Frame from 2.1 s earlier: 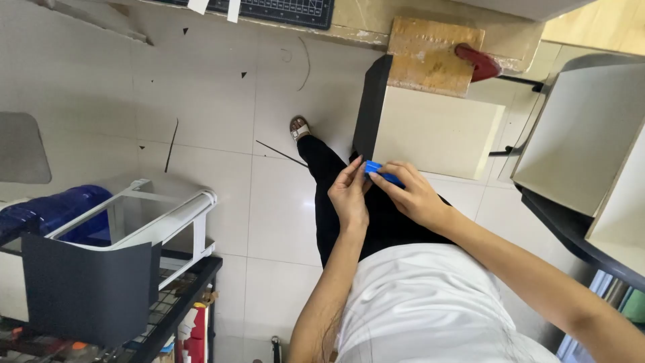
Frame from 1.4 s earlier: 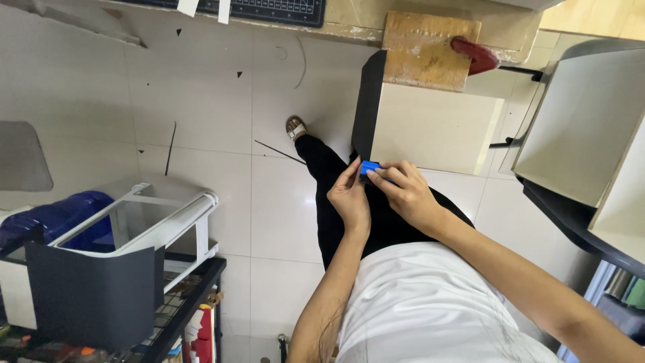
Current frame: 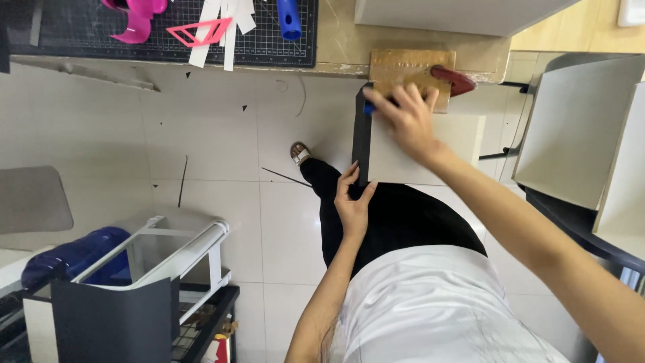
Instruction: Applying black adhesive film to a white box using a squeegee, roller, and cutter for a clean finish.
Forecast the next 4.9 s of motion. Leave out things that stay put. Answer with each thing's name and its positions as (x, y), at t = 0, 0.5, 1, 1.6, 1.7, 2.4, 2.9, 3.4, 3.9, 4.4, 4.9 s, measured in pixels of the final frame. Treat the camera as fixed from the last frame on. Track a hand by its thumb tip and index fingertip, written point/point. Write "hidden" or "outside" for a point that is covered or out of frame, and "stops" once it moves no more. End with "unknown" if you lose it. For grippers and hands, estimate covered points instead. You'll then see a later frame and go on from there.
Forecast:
blue squeegee with black felt edge: (379, 105) (393, 75) (411, 69) stops
paint roller with blue handle: (288, 10) (288, 10) (288, 10) outside outside outside outside outside (520, 171) (496, 161) (505, 175)
left hand: (378, 182)/(362, 170) (379, 184)/(362, 172) (247, 32)/(247, 7) outside outside outside outside (290, 54)/(293, 18) (389, 179)/(357, 141) (369, 178)/(357, 151) (350, 189)/(354, 170)
right hand: (374, 109)/(365, 94) (386, 82)/(387, 57) (286, 7)/outside outside outside outside outside (371, 15)/outside (565, 199)/(531, 175) (533, 171)/(501, 158) (551, 184)/(518, 168)

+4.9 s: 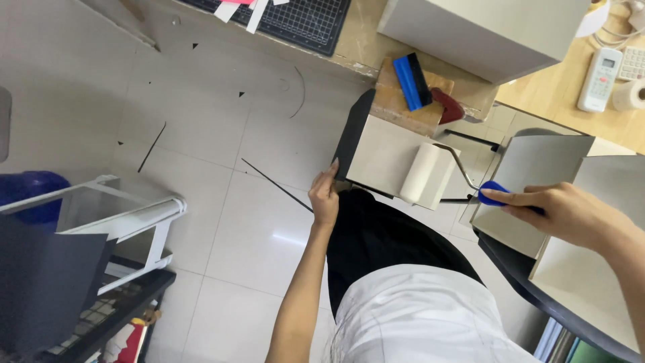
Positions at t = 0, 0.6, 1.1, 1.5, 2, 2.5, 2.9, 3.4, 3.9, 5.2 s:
paint roller with blue handle: (476, 189) (404, 172) (418, 184) (394, 182) (403, 185) (491, 216) (442, 182) (423, 167) (399, 157) (540, 195)
right hand: (511, 210)/(486, 191) (436, 193)/(413, 175) (451, 201)/(427, 185) (423, 201)/(404, 179) (433, 205)/(414, 183) (530, 241)/(505, 220) (480, 202)/(456, 182) (451, 183)/(436, 168) (425, 171)/(411, 156) (576, 210)/(560, 195)

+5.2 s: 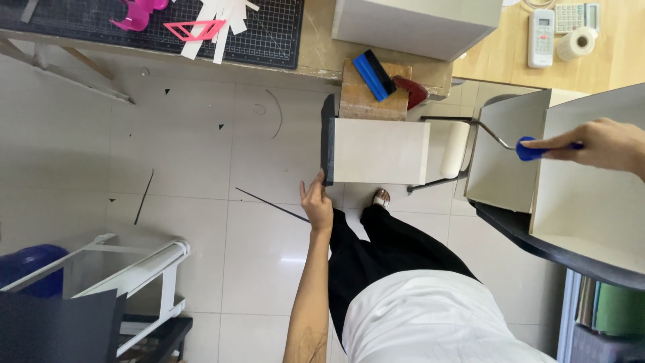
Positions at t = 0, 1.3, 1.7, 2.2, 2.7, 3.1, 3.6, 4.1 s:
paint roller with blue handle: (510, 147) (412, 131) (420, 142) (491, 147) (405, 154) (500, 172) (414, 165) (516, 183)
right hand: (545, 153)/(529, 143) (441, 144)/(422, 129) (446, 153)/(431, 143) (524, 154)/(507, 143) (432, 166)/(412, 153) (537, 186)/(518, 171) (441, 174)/(423, 166) (548, 214)/(533, 189)

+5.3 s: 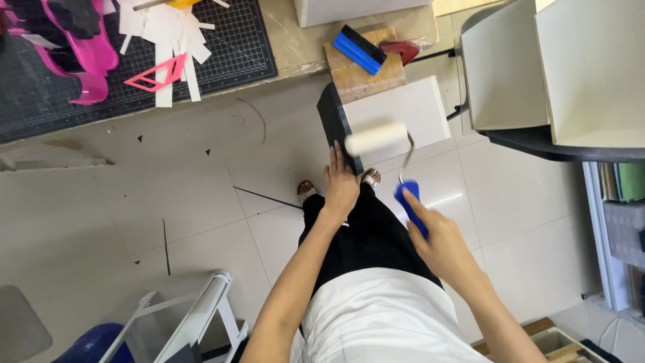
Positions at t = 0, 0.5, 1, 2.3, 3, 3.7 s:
paint roller with blue handle: (402, 178) (408, 198) (402, 176) (424, 199) (439, 154) (466, 149)
right hand: (411, 225)/(404, 192) (418, 248)/(410, 215) (411, 222)/(403, 189) (448, 246)/(434, 215) (448, 208)/(440, 173) (470, 197)/(467, 168)

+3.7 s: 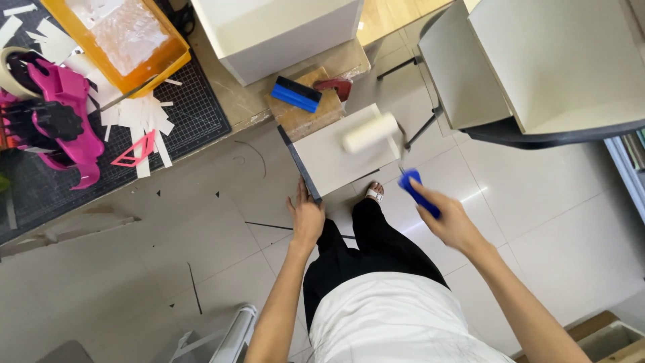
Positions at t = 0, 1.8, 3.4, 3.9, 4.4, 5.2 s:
paint roller with blue handle: (401, 167) hidden (142, 69) stops
black film sheet: hidden outside outside (284, 69) (464, 109) (423, 132)
left hand: (322, 203)/(312, 194) (331, 205)/(318, 198) outside (221, 165)/(235, 189) (334, 146)/(342, 148) (302, 188)/(307, 212)

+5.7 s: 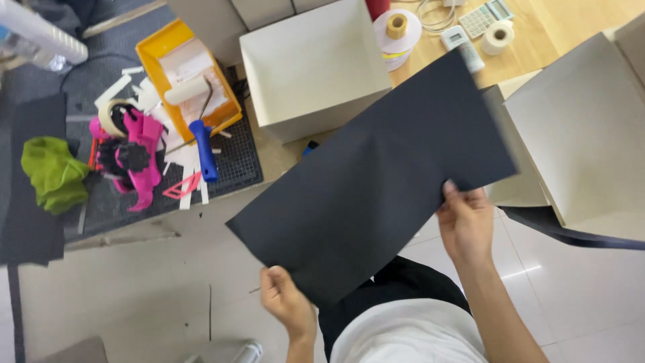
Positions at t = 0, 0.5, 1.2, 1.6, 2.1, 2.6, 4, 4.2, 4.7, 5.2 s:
black film sheet: (375, 179) (467, 190) (334, 235) stops
left hand: (277, 268)/(290, 283) (361, 272)/(357, 236) (333, 272)/(334, 272) (327, 269)/(323, 267) (327, 270)/(323, 266) (327, 270)/(323, 266) (325, 263)/(322, 263) stops
right hand: (453, 182)/(459, 177) (447, 150)/(437, 138) (344, 190)/(345, 187) (342, 188)/(346, 188) (340, 189)/(344, 190) (339, 191)/(341, 190) (319, 194)/(320, 189) (318, 195)/(318, 190) (318, 195)/(318, 189) (322, 192)/(322, 186)

